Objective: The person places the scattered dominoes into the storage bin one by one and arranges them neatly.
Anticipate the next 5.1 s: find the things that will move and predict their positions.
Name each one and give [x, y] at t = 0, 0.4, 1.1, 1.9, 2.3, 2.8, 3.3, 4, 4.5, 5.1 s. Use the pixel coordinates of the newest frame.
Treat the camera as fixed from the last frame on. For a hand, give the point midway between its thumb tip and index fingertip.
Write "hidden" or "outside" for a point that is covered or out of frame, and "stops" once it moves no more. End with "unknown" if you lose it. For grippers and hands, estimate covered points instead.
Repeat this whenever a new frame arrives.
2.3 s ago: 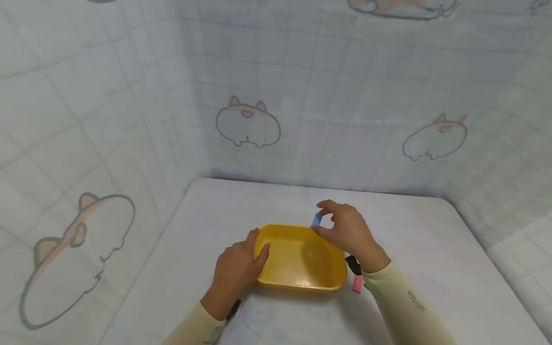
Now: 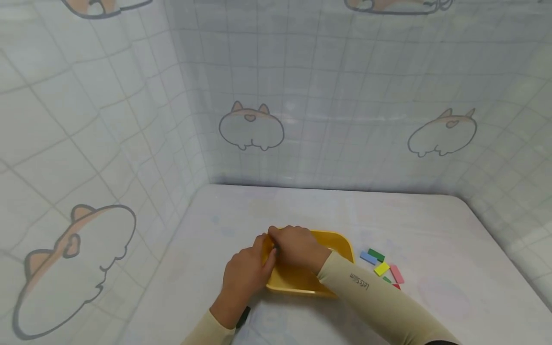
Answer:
right hand: [267, 249] [265, 250] [266, 249] [312, 228] [349, 227] [368, 240] [370, 244] [366, 252] [362, 254] [362, 256]

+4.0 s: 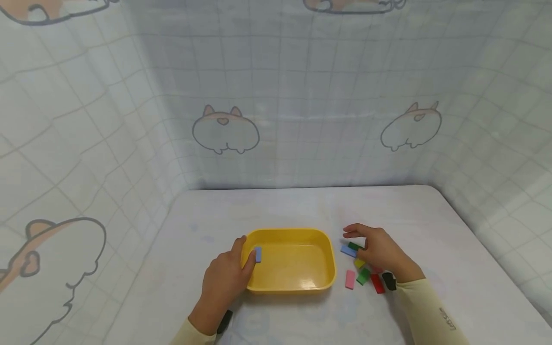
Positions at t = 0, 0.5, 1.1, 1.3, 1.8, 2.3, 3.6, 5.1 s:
blue domino: [348, 251] [348, 251] [346, 251] [345, 250] [346, 250] [345, 250] [341, 247] [289, 210]
right hand: [344, 245] [340, 248] [340, 250] [339, 249] [339, 250] [339, 251] [333, 244] [280, 208]

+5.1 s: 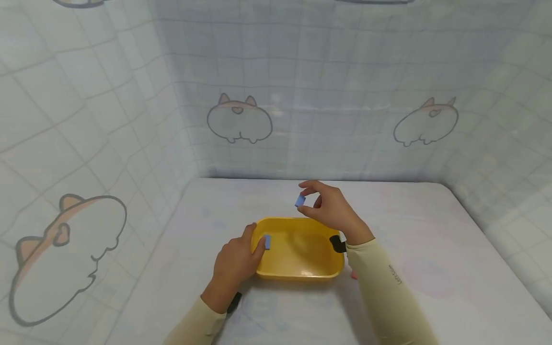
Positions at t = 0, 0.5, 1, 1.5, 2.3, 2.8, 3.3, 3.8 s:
blue domino: [300, 201] [276, 216] [273, 226] [274, 236] [273, 241] stops
right hand: [291, 199] [265, 215] [262, 222] [263, 235] [262, 241] stops

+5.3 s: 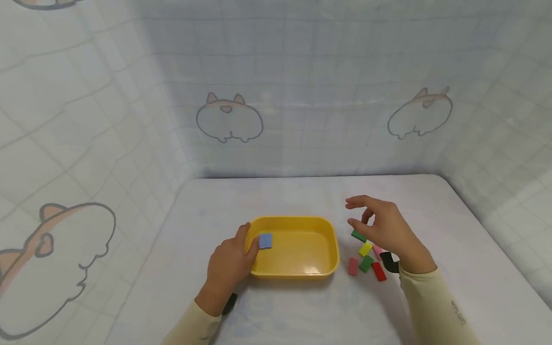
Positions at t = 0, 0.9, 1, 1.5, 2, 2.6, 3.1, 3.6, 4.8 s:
right hand: [342, 214] [356, 230] [355, 232] [353, 236] [352, 239] [352, 239] [352, 236] [351, 232] [348, 230]

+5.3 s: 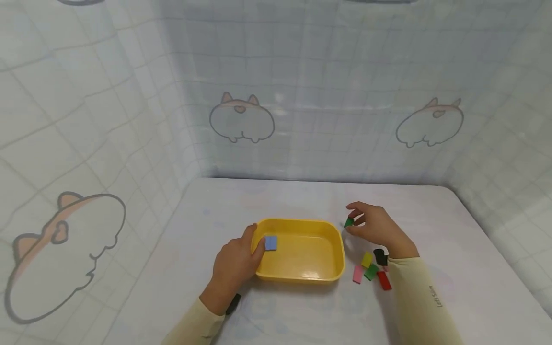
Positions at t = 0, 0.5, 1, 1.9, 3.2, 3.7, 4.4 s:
dark green domino: [348, 223] [322, 204] [292, 208] [280, 226] [282, 241] stops
right hand: [340, 221] [313, 202] [282, 208] [269, 226] [270, 244] stops

